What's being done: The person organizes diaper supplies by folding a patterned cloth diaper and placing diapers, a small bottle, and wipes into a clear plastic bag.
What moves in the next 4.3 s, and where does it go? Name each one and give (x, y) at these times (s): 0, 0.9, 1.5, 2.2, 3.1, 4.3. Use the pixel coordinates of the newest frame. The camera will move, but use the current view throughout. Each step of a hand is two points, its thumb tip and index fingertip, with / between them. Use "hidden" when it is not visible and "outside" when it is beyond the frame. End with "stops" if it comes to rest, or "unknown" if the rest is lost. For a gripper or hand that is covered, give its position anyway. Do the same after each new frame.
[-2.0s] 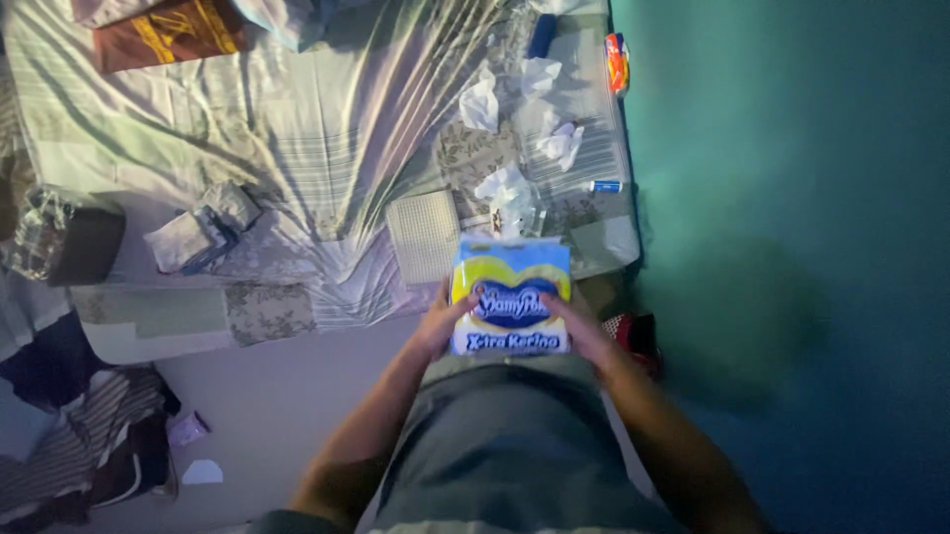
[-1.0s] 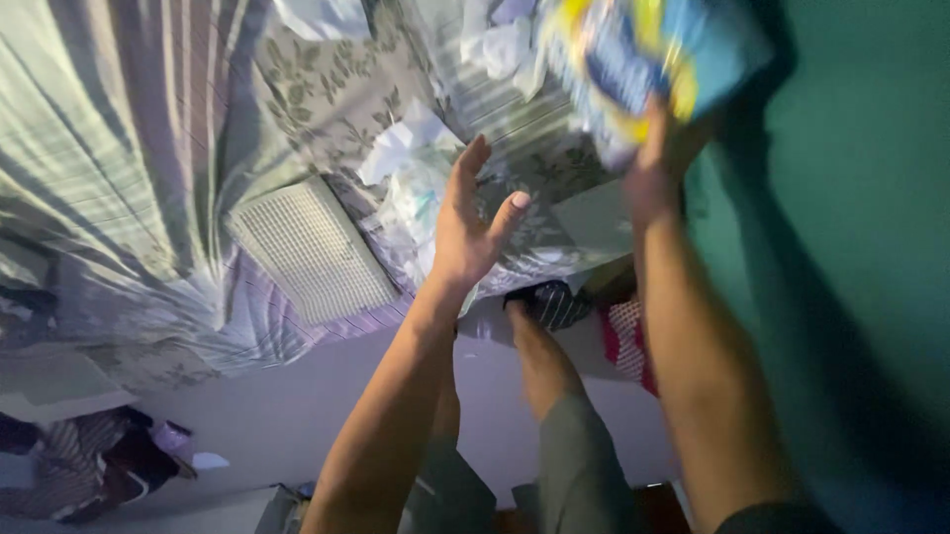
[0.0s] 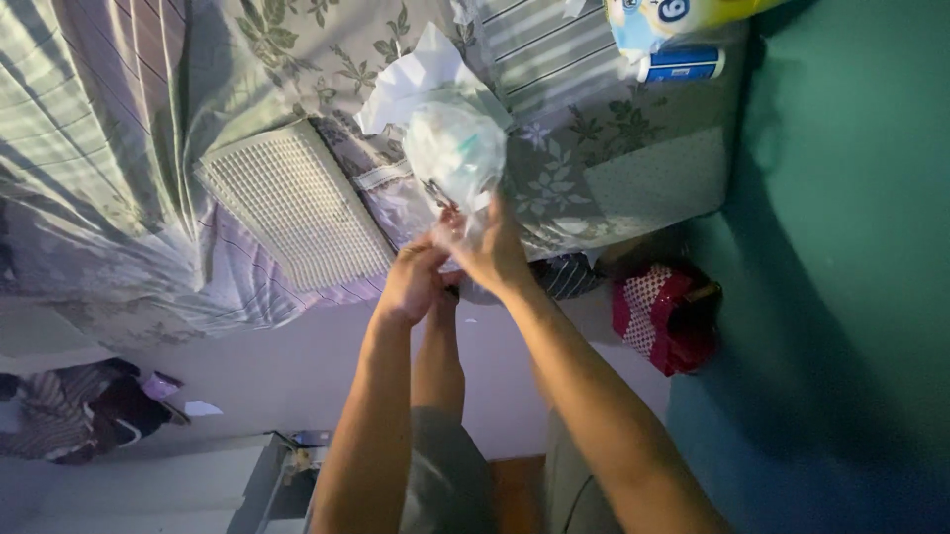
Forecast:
clear plastic bag with diapers: (453, 160) (682, 162) (512, 167) (512, 159) (507, 149) (510, 169)
small blue and white bottle: (681, 64) (642, 73) (343, 234) (511, 198) (554, 208) (492, 194)
left hand: (438, 243)/(453, 221) (602, 104)/(598, 78) (371, 260)/(390, 251) (498, 231)/(486, 196) (462, 217)/(461, 193) (430, 262)/(414, 226)
right hand: (426, 241)/(472, 172) (674, 213)/(687, 204) (551, 215)/(540, 233) (629, 207)/(577, 219) (552, 205)/(577, 183) (486, 189)/(523, 160)

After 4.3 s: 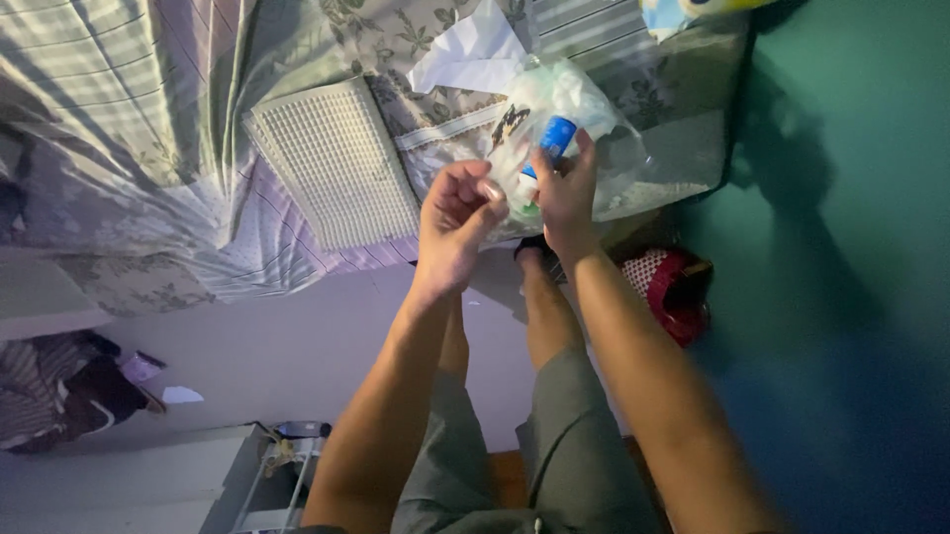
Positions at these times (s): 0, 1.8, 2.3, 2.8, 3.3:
clear plastic bag with diapers: (561, 131) (530, 127) (527, 122) (522, 123) (535, 126)
small blue and white bottle: (549, 148) (482, 114) (481, 110) (473, 106) (498, 101)
left hand: (495, 204)/(482, 168) (473, 145)/(459, 120) (463, 137)/(462, 156) (459, 149)/(459, 145) (483, 171)/(491, 168)

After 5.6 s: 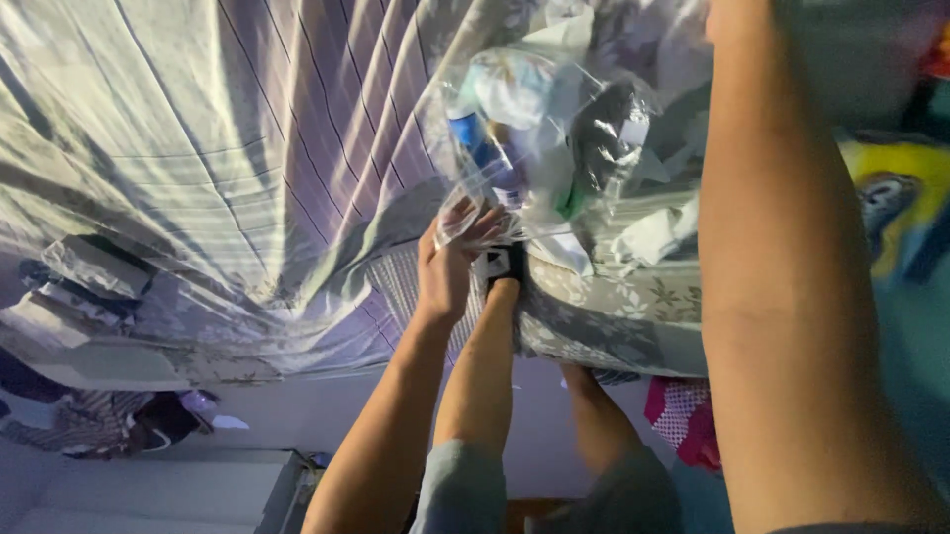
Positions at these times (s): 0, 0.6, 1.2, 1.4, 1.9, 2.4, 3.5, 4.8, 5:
clear plastic bag with diapers: (542, 136) (495, 121) (491, 175) (477, 257) (622, 409) (778, 375) (834, 402) stops
small blue and white bottle: (466, 129) (452, 147) (437, 164) (469, 207) (538, 303) (686, 287) stops
dark blue bottle: hidden hidden (480, 198) (497, 245) (583, 359) (712, 333) hidden (726, 331) (726, 331)
purple and orange wipes pack: (935, 52) (935, 52) (935, 52) (935, 52) (935, 52) (935, 52) (935, 52) (595, 262) (642, 318)
left hand: (452, 216)/(473, 196) (450, 172)/(461, 185) (463, 227)/(469, 220) (460, 284)/(473, 287) (549, 377)/(550, 384) (706, 352)/(693, 342) (587, 284)/(572, 249) (581, 281)/(587, 264) (636, 348)/(631, 324)

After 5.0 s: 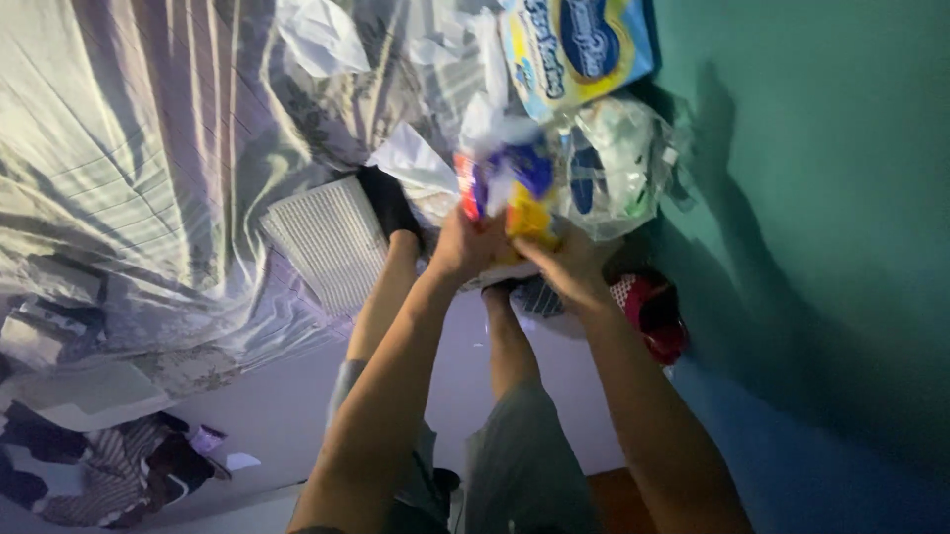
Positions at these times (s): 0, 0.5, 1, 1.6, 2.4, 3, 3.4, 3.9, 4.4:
clear plastic bag with diapers: (620, 163) (607, 148) (638, 173) (635, 189) (643, 187) (599, 213) stops
purple and orange wipes pack: (508, 185) (683, 194) (600, 203) (602, 193) (624, 199) (587, 234) stops
triangular white tissue: (413, 160) (413, 160) (413, 160) (413, 160) (413, 160) (413, 160) (413, 160) (421, 216) (384, 246)
small crumpled white tissue: (481, 119) (481, 119) (481, 119) (481, 119) (481, 119) (481, 119) (419, 183) (438, 240) (480, 224)
left hand: (505, 209)/(503, 196) (570, 202)/(570, 179) (574, 230)/(558, 224) (626, 267)/(576, 193) (633, 277)/(631, 237) (422, 234)/(410, 232) (405, 217)/(415, 212) (408, 230)/(416, 228) (365, 209)/(374, 219)
right hand: (522, 241)/(524, 228) (658, 226)/(678, 210) (606, 235)/(623, 210) (576, 209)/(616, 177) (602, 228)/(624, 189) (479, 248)/(481, 229) (436, 212)/(442, 197) (460, 239)/(460, 227) (492, 189)/(488, 191)

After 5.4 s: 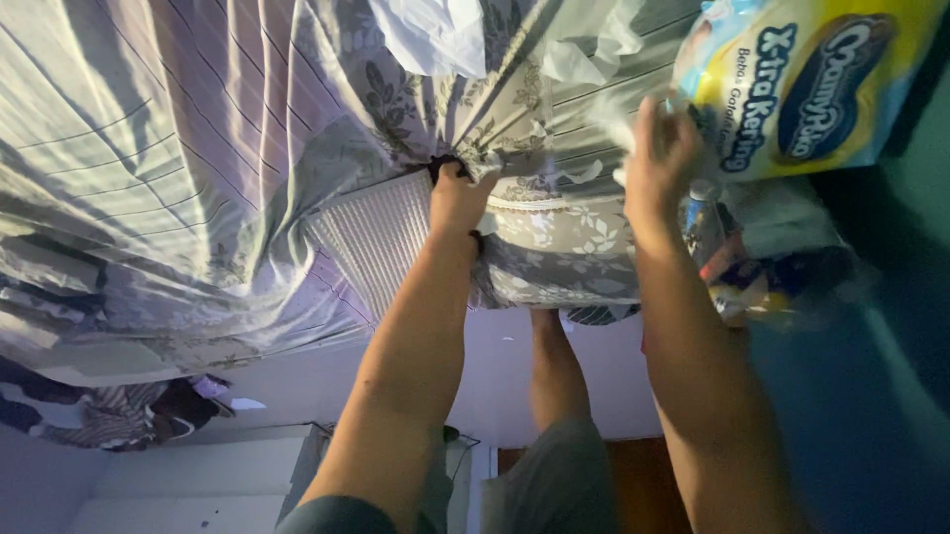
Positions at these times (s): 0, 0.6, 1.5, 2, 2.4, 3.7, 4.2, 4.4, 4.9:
triangular white tissue: (478, 175) hidden hidden hidden hidden (471, 150) (427, 157) (431, 181) (403, 182)
long white tissue strip: (616, 122) hidden hidden (612, 212) hidden hidden hidden hidden hidden
torn white tissue piece: (588, 53) (588, 53) (588, 53) (588, 53) (588, 53) (475, 127) (402, 153) hidden hidden
large white tissue: (430, 36) (430, 36) (430, 36) (430, 36) (430, 36) (430, 36) (430, 36) (430, 36) (417, 4)
left hand: (495, 175)/(455, 166) (470, 166)/(460, 157) (527, 108)/(522, 85) (533, 149)/(538, 185) (534, 149)/(568, 155) (428, 109)/(481, 117) (419, 109)/(444, 112) (411, 121)/(431, 140) (340, 132)/(397, 151)
right hand: (647, 107)/(639, 122) (605, 208)/(608, 204) (591, 182)/(604, 198) (682, 162)/(650, 197) (544, 197)/(552, 167) (495, 123)/(492, 116) (416, 225)/(394, 169) (425, 151)/(435, 135) (426, 65)/outside

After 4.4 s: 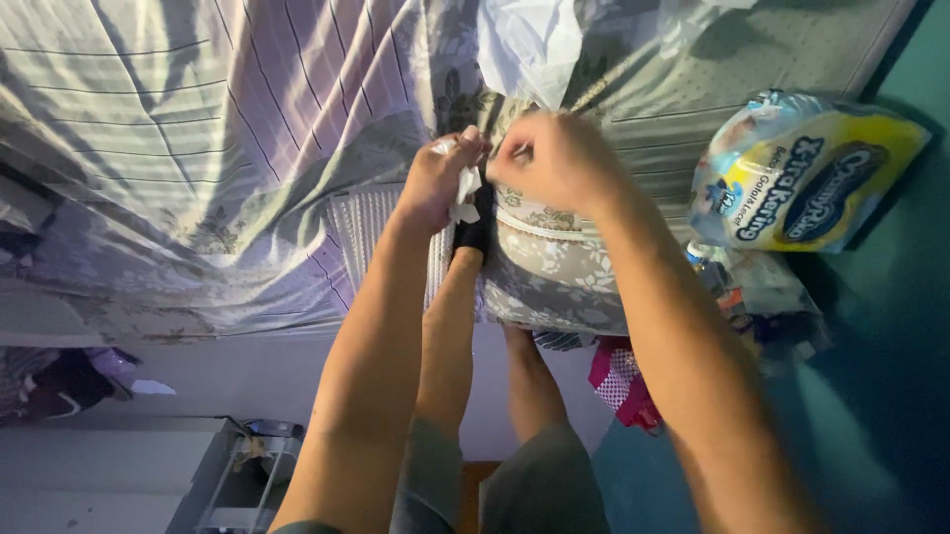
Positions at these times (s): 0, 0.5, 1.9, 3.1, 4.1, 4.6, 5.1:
triangular white tissue: (466, 190) (434, 184) (481, 153) (499, 179) (500, 181) (480, 180) (482, 184)
large white tissue: (528, 47) (507, 20) hidden (677, 6) (510, 145) (478, 139) (478, 143)
creased white tissue: (705, 18) (705, 18) (705, 18) (675, 9) (507, 161) (486, 144) (490, 150)
left hand: (469, 129)/(481, 151) (393, 122)/(439, 153) (437, 81)/(477, 101) (512, 114)/(510, 131) (501, 103)/(516, 108) (478, 103)/(485, 123) (471, 110)/(483, 137)
right hand: (492, 165)/(502, 151) (489, 78)/outside outside (666, 36)/outside (502, 209)/(498, 153) unknown

